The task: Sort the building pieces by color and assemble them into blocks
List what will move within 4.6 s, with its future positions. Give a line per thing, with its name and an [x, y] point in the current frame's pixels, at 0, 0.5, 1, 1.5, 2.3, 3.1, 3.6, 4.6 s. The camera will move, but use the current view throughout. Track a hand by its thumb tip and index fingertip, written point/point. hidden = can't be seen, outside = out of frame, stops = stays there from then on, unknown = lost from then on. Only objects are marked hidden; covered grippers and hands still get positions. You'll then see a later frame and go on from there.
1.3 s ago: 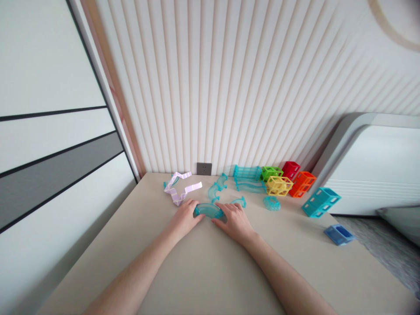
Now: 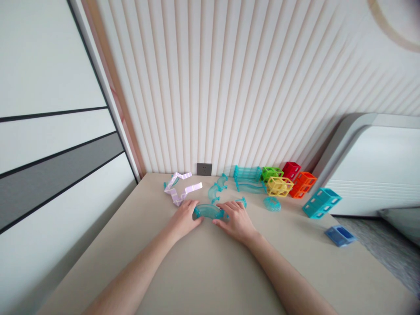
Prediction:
teal curved track piece: [240, 201] [240, 201] [240, 201] [240, 201] [236, 205] [234, 192] [223, 189] [195, 194]
right hand: [214, 218]/[216, 206] [215, 217]/[216, 205] [216, 218]/[218, 203] [223, 207]/[224, 201] [236, 211]/[237, 208] [238, 202]/[239, 191] [229, 201]/[230, 191] [215, 230]/[208, 215]

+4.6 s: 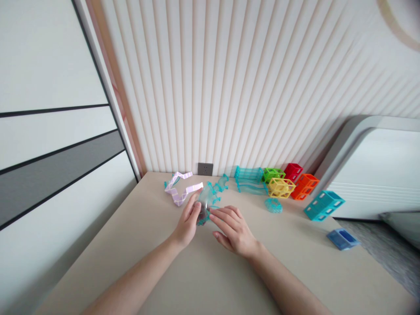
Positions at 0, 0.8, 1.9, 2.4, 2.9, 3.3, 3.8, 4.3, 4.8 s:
teal curved track piece: [204, 219] [204, 219] [215, 215] stops
teal curved track piece: [206, 199] [215, 203] [216, 209] stops
right hand: [216, 232]/[210, 216] [222, 215]/[225, 205] [219, 220]/[220, 204] [220, 217]/[221, 203] [221, 217]/[222, 202] [222, 219]/[229, 200] [221, 221]/[230, 220] stops

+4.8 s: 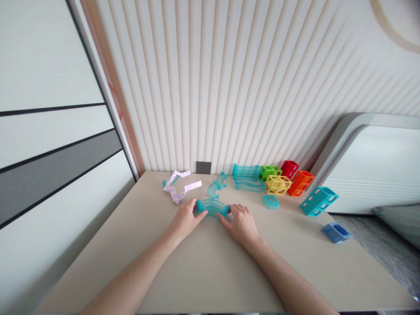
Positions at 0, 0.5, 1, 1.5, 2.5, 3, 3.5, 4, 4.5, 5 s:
teal curved track piece: [213, 210] [214, 209] [213, 210] [214, 210] [214, 210] [217, 208] [234, 209] [252, 200] [257, 200] [258, 201]
teal curved track piece: [214, 206] [214, 205] [213, 205] [214, 204] [214, 205] [217, 203] [235, 204] [253, 196] [258, 196] [258, 197]
small teal round piece: [270, 201] [270, 201] [270, 201] [270, 201] [270, 201] [270, 201] [272, 201] [286, 204] [287, 204] [284, 203]
left hand: [206, 211]/[201, 207] [204, 216]/[198, 207] [203, 215]/[197, 209] [203, 215]/[197, 210] [204, 215]/[198, 213] [206, 215]/[200, 213] [223, 215]/[216, 213] [244, 204]/[236, 200] [249, 205]/[241, 201] [235, 206]/[233, 200]
right hand: [219, 214]/[228, 216] [219, 217]/[229, 217] [221, 216]/[229, 217] [222, 216]/[229, 217] [222, 216]/[230, 217] [260, 202]/[267, 189] [268, 204]/[276, 192] [281, 206]/[289, 197] [284, 207]/[293, 197] [280, 204]/[290, 194]

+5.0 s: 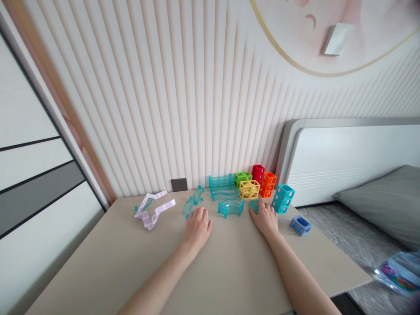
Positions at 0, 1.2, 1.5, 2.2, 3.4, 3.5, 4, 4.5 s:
teal curved track piece: [188, 207] [185, 209] [187, 214] [190, 218] [180, 227] [182, 228] [185, 223] [189, 222]
teal curved track piece: [198, 194] [203, 200] [203, 204] [199, 202] [195, 213] [196, 216] [186, 215] [190, 217]
left hand: [209, 219]/[208, 213] [189, 233]/[193, 219] [188, 233]/[192, 225] [179, 237]/[191, 228] [191, 236]/[187, 214] [189, 232]/[187, 215] [174, 217]/[176, 210] [180, 229]/[178, 214]
right hand: [252, 208]/[260, 196] [199, 211]/[194, 202] [197, 214]/[193, 211] [201, 206]/[196, 200] [188, 231]/[179, 223] [186, 235]/[176, 224] [191, 222]/[191, 210] [195, 221]/[195, 212]

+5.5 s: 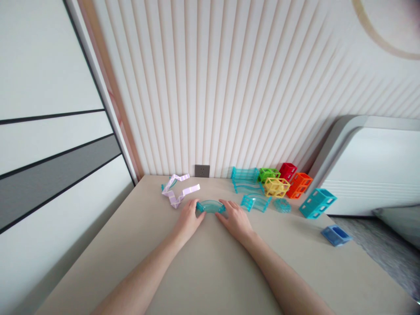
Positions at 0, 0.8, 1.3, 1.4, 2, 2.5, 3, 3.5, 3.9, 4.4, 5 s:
left hand: [202, 211]/[201, 201] [201, 211]/[201, 201] [202, 211]/[201, 201] [202, 211]/[201, 201] [202, 210]/[201, 201] [202, 211]/[201, 201] [202, 211]/[202, 201] [203, 213]/[203, 201] [203, 213]/[203, 199] [204, 213]/[202, 198] [154, 194]/[158, 184]
right hand: [218, 213]/[218, 201] [218, 213]/[220, 199] [257, 203]/[258, 193] [262, 205]/[264, 192] [258, 204]/[255, 186] [255, 201]/[253, 185] [237, 211]/[236, 196] [220, 213]/[223, 196] [220, 214]/[223, 198] stops

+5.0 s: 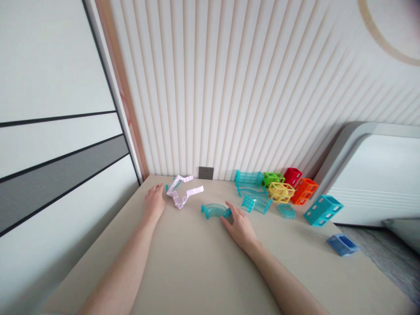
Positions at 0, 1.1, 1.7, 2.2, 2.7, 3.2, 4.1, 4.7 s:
teal curved track piece: [172, 186] [160, 172] [211, 200] [216, 201] [217, 205] stops
left hand: [158, 193]/[163, 184] [161, 183]/[160, 181] [197, 195]/[201, 201] [210, 209]/[206, 195] [208, 212]/[206, 201] [208, 213]/[206, 199] [208, 213]/[204, 200] [209, 212]/[205, 207]
right hand: [223, 217]/[225, 203] [224, 218]/[223, 205] [229, 218]/[233, 198] [228, 215]/[229, 203] stops

